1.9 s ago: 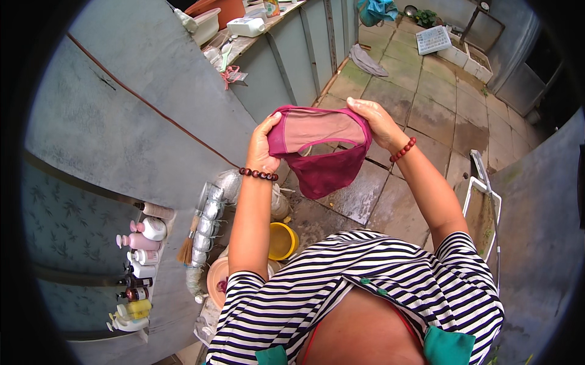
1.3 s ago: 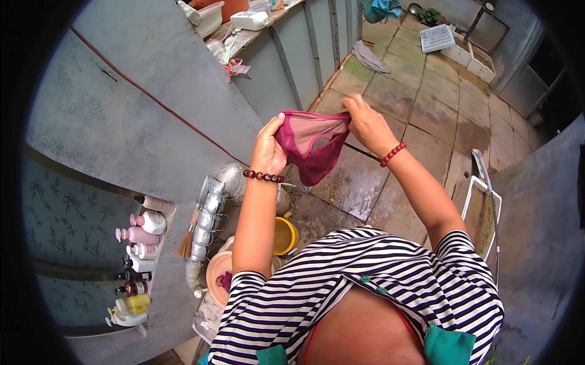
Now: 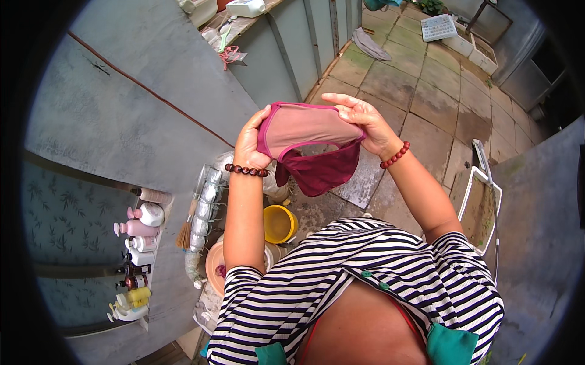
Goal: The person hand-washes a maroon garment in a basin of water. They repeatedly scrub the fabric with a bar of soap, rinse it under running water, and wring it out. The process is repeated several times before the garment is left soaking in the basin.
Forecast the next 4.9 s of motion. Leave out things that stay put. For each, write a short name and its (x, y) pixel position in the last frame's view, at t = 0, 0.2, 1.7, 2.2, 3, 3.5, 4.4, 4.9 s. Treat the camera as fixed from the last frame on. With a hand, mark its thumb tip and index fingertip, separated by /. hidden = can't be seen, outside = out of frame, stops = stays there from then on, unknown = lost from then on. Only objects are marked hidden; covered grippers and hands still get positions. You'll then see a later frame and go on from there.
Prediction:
maroon underwear with pink lining: (313, 146) (310, 147) (229, 199) (222, 188) (222, 175) (232, 181) (230, 169) (224, 162)
white soap bar in mesh pouch: (186, 5) (186, 5) (186, 5) (186, 5) (186, 5) (186, 5) (183, 0) outside
left hand: (267, 107)/(276, 107) (263, 112)/(272, 112) (212, 194)/(210, 181) (209, 178)/(211, 173) (202, 166)/(202, 165) (211, 169)/(216, 158) (203, 164)/(208, 157) (202, 166)/(204, 157)
right hand: (344, 110)/(327, 98) (333, 112)/(317, 96) (228, 179)/(216, 163) (219, 160)/(213, 153) (215, 151)/(219, 149) (203, 158)/(194, 159) (186, 10)/outside outside

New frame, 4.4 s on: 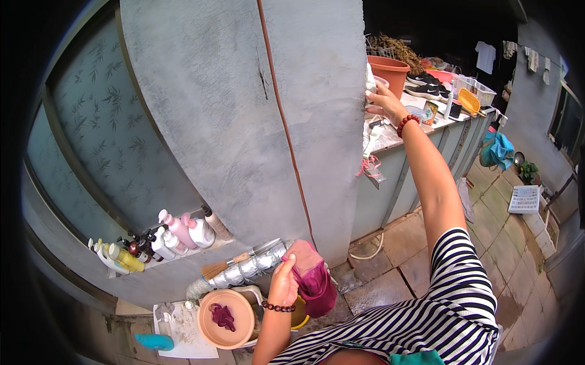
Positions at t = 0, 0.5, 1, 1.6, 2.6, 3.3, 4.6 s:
maroon underwear with pink lining: (312, 276) (311, 267) (307, 265) (322, 284) (329, 294) (321, 272) (320, 294)
white soap bar in mesh pouch: (370, 81) (381, 55) (345, 141) (299, 253) (299, 258) (320, 244) (269, 283)
left hand: (292, 256)/(299, 250) (290, 256)/(296, 248) (288, 247)/(289, 236) (288, 236)/(301, 227) (296, 239)/(310, 228) (299, 245)/(313, 233) (317, 255)/(319, 238)
right hand: (366, 93)/(372, 80) (380, 54)/(379, 59) (348, 140)/(349, 124) (303, 244)/(299, 238) (303, 253)/(295, 246) (331, 211)/(328, 203) (307, 243)/(293, 227)

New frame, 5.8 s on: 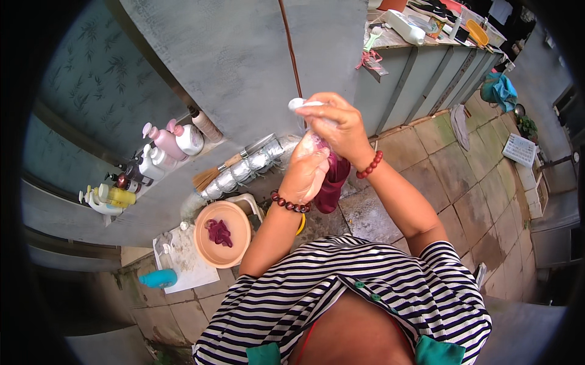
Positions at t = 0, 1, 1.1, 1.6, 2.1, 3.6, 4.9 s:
maroon underwear with pink lining: (330, 178) (338, 172) (338, 167) (338, 180) (329, 168) (296, 181) (287, 164)
white soap bar in mesh pouch: (309, 109) (321, 106) (333, 115) (325, 121) (314, 141) outside outside
left hand: (330, 149)/(329, 120) (335, 145)/(337, 117) (328, 137)/(331, 107) (329, 143)/(333, 111) (307, 121)/(318, 121) (264, 154)/(272, 154) (274, 146)/(273, 137)
right hand: (314, 121)/(304, 112) (324, 111)/(317, 102) (338, 119)/(331, 109) (327, 135)/(319, 121) (340, 111)/(329, 102) outside (293, 148)/(294, 146)

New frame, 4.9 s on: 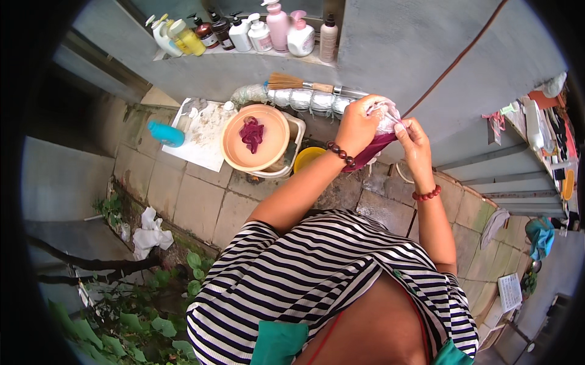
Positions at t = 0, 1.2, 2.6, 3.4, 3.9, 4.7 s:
maroon underwear with pink lining: (378, 135) (408, 175) (415, 274) (425, 269) (390, 236) (250, 139)
left hand: (383, 111)/(387, 104) (401, 130)/(417, 127) (466, 213)/(479, 214) (452, 237)/(463, 242) (389, 201)/(403, 211) (238, 131)/(242, 125)
right hand: (394, 127)/(395, 126) (388, 129)/(393, 132) (460, 229)/(490, 221) (478, 232)/(501, 233) (423, 201)/(419, 191) (265, 134)/(267, 129)

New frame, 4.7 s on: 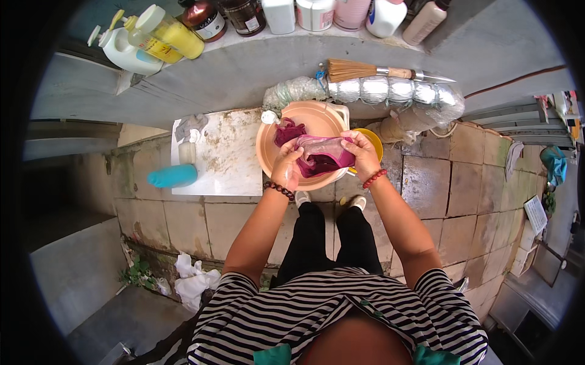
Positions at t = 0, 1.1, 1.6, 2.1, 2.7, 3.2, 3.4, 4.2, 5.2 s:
maroon underwear with pink lining: (324, 153) (305, 147) (306, 148) (301, 143) (301, 147) (304, 149) (303, 153) (313, 150) (301, 137)
dark maroon garment: (288, 132) (294, 154) stops
left hand: (302, 148)/(300, 136) (296, 169)/(289, 165) (296, 147)/(284, 146) (287, 151)/(287, 137) (296, 133)/(302, 133) (299, 134)/(305, 138) (297, 138)/(303, 145) (286, 139)/(293, 136) (283, 125)/(282, 129)
right hand: (343, 143)/(342, 135) (306, 138)/(309, 128) (313, 131)/(316, 122) (316, 140)/(312, 127) (288, 134)/(296, 138) (300, 127)/(305, 135) (298, 130)/(301, 137) (281, 150)/(288, 151) (310, 126)/(312, 122)

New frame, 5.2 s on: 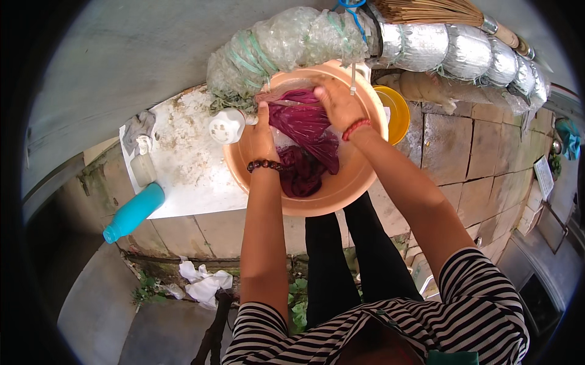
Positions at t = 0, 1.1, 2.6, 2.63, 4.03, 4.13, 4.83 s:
maroon underwear with pink lining: (300, 119) (283, 130) (273, 142) (274, 143) (283, 109) (275, 116) (298, 104)
dark maroon garment: (300, 174) (300, 174) (300, 174) (300, 174) (300, 174) (304, 177) (280, 146)
left hand: (265, 104)/(265, 108) (259, 119)/(260, 112) (266, 115)/(282, 106) (266, 115)/(283, 107) (271, 137)/(253, 126) (287, 157)/(263, 139) (301, 167)/(301, 152)
right hand: (312, 99)/(314, 90) (300, 152)/(292, 131) (272, 135)/(270, 135) (276, 123)/(277, 123) (303, 138)/(297, 123) (310, 143)/(296, 127) (320, 144)/(307, 120)

